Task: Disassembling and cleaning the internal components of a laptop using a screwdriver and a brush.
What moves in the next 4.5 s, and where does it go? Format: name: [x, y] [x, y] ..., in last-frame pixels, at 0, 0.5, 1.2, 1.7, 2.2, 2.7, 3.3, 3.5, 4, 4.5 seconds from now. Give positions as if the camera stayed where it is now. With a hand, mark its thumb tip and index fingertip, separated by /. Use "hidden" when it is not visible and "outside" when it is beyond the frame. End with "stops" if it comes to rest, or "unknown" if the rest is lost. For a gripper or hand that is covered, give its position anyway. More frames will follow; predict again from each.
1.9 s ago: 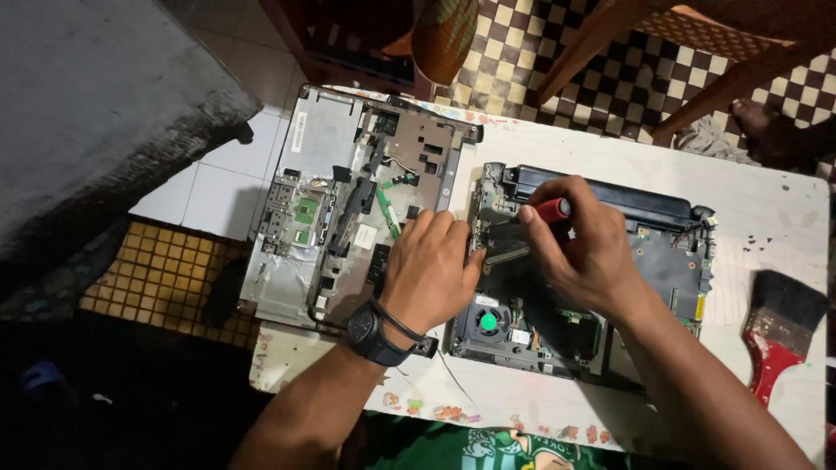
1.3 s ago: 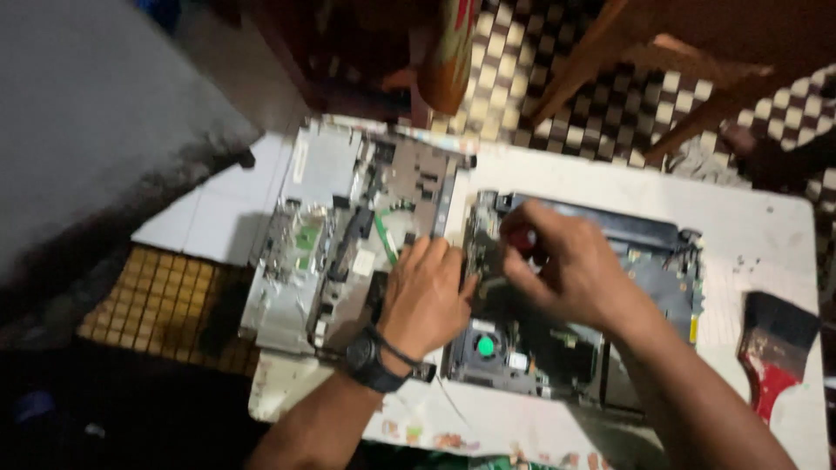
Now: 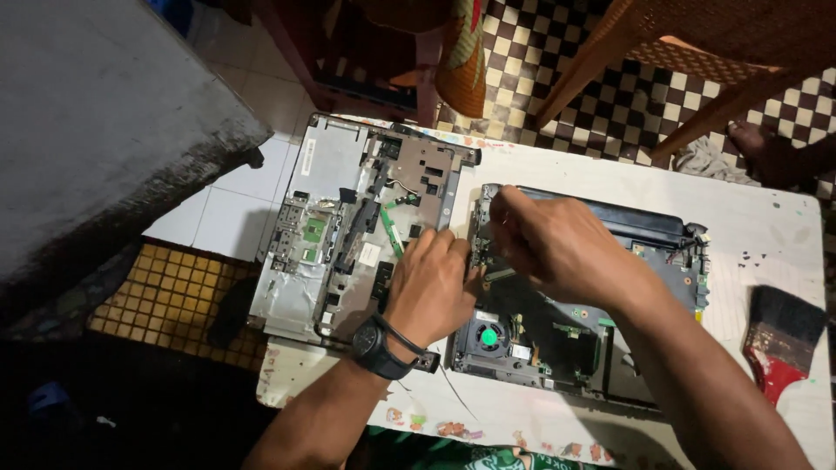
red-handled screwdriver: [496, 235] [507, 223] [498, 227] [504, 231] [505, 224] [511, 227] [513, 226] [510, 229] [517, 235] [572, 247]
right hand: [512, 250]/[496, 228] [485, 220]/[506, 223] [498, 227]/[499, 210] [506, 246]/[490, 204] [504, 237]/[503, 221] [496, 236]/[497, 199] [510, 235]/[504, 204] [508, 240]/[497, 209] [513, 243]/[502, 217] [571, 245]/[560, 230]

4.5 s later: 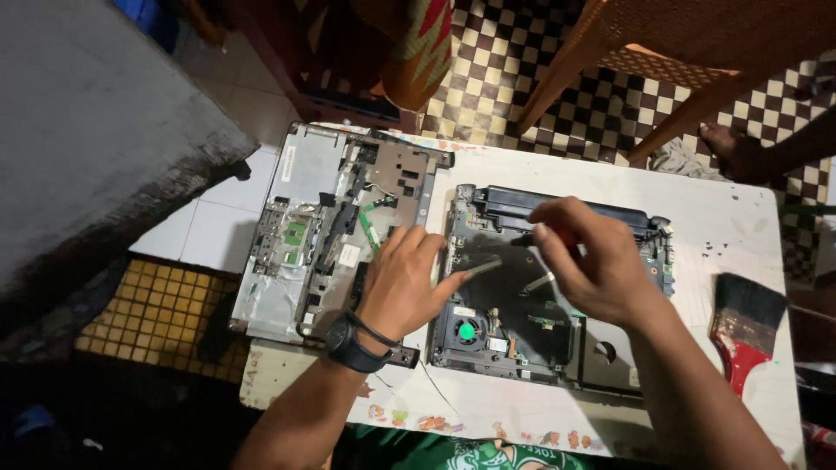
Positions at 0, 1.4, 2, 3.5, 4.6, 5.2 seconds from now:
red-handled screwdriver: [538, 239] [807, 290] [809, 289] [496, 222] [507, 234] [505, 288]
left hand: [464, 276]/[443, 247] [693, 240]/[692, 253] [664, 233]/[669, 246] [449, 238]/[440, 235] stops
right hand: [537, 237]/[527, 224] outside/[819, 284] outside/[821, 282] [483, 231]/[480, 214] [493, 243]/[489, 229] [493, 296]/[483, 282]

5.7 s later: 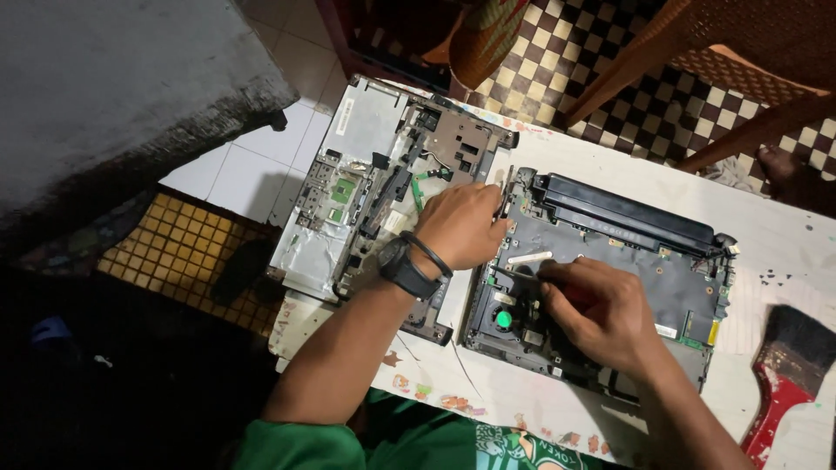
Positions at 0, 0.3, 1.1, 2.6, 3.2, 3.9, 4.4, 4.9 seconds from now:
red-handled screwdriver: [555, 283] [533, 298] [530, 292] hidden hidden hidden outside outside
black plastic laptop side trim strip: [491, 245] [489, 247] [487, 248] [515, 247] [519, 254] [531, 255] [523, 243] [518, 224]
left hand: [503, 222]/[490, 216] [505, 219]/[491, 212] [506, 220]/[490, 214] [527, 210]/[530, 209] [535, 220]/[534, 218] [536, 219]/[546, 214] [529, 200]/[542, 199] [533, 189]/[547, 195]
right hand: [543, 286]/[535, 275] [536, 304]/[526, 289] [535, 299]/[529, 280] [603, 414]/[576, 366] [597, 423]/[574, 370] [592, 438]/[586, 381] [781, 387]/[804, 407] [755, 402]/[775, 374]

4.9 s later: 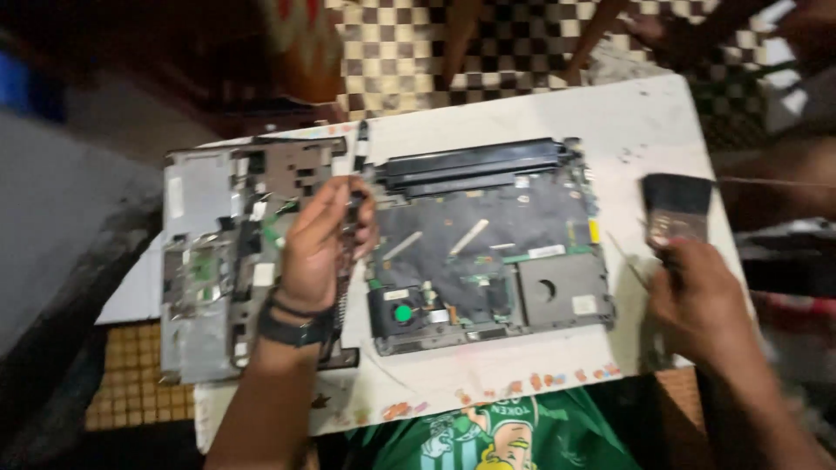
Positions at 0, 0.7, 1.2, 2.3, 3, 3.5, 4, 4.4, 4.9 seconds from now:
red-handled screwdriver: [657, 290] [641, 255] [593, 292] stops
wide red-handled paintbrush: [677, 230] [677, 230] [681, 235] [562, 171] [473, 223] [422, 329] [428, 311] [416, 340] [437, 269]
black plastic laptop side trim strip: [350, 232] [353, 238] [356, 233] [387, 242] [366, 243] [351, 232] [336, 222] [335, 228] [354, 228]
left hand: [345, 195]/[365, 193] [348, 195]/[368, 194] [352, 194]/[370, 190] [395, 229]/[409, 202] [362, 210]/[368, 190] [345, 202]/[349, 184] [317, 194]/[338, 179] [321, 199]/[345, 192] [350, 200]/[371, 187]
right hand: [660, 277]/[665, 244] [616, 267]/[635, 245] [671, 276]/[706, 255] [582, 230]/[569, 182] [516, 290]/[500, 224] [488, 365]/[438, 320] [502, 342]/[436, 302] [489, 361]/[426, 324] [501, 304]/[452, 265]

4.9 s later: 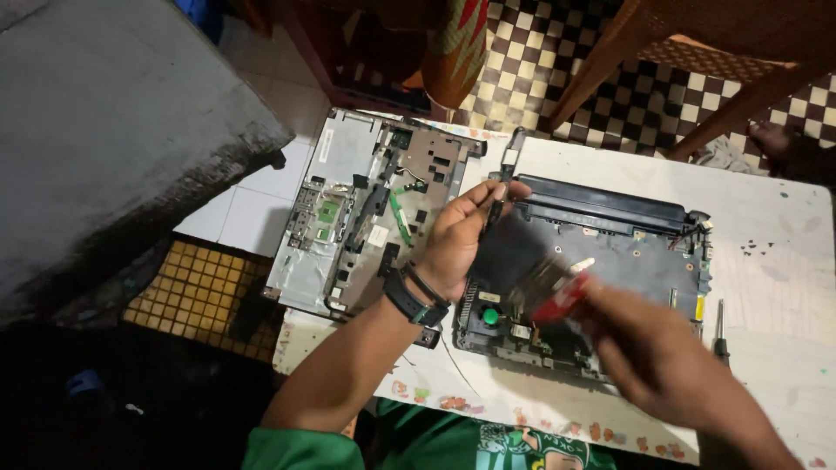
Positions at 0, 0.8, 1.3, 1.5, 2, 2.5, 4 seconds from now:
wide red-handled paintbrush: [543, 286] [521, 325] [605, 231] [632, 215] [682, 185] [754, 167] [605, 283]
black plastic laptop side trim strip: [491, 222] [477, 220] [500, 236] [502, 241] [559, 251] [593, 261] [556, 213]
left hand: [498, 197]/[521, 192] [489, 198]/[505, 189] [510, 211]/[525, 211] [516, 213]/[528, 220] [533, 232]/[552, 240] [550, 262]/[565, 283] [528, 227]/[541, 227]
right hand: [604, 338]/[567, 286] [581, 364]/[536, 341] [674, 303]/[653, 223] [698, 280]/[686, 210] [622, 250]/[639, 240] [680, 215]/[695, 206] [641, 332]/[610, 303]

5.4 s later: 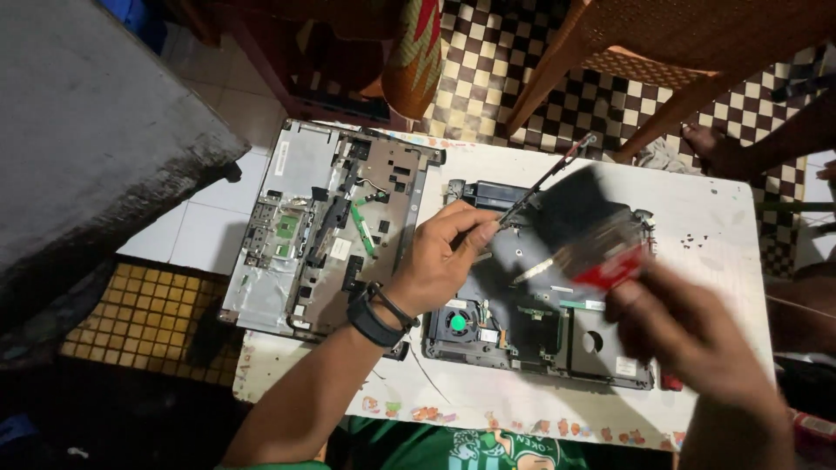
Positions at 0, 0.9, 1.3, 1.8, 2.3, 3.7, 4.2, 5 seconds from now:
wide red-handled paintbrush: [600, 248] [503, 311] [512, 299] [601, 229] [559, 274] [579, 258] [525, 292] [517, 306]
black plastic laptop side trim strip: [515, 211] [499, 196] [500, 194] [503, 200] [515, 209] [515, 212] [506, 200] [485, 222]
left hand: [492, 228]/[501, 216] [479, 212]/[498, 206] [481, 214]/[497, 207] [481, 218]/[496, 212] [492, 228]/[503, 219] [491, 230]/[501, 223] [483, 220]/[495, 212] [480, 217]/[498, 209]
right hand: [626, 296]/[600, 278] [539, 341]/[511, 307] [556, 331]/[529, 290] [626, 279]/[613, 223] [605, 317]/[574, 288] [613, 299]/[582, 282] [567, 325]/[548, 277] [551, 340]/[522, 328]

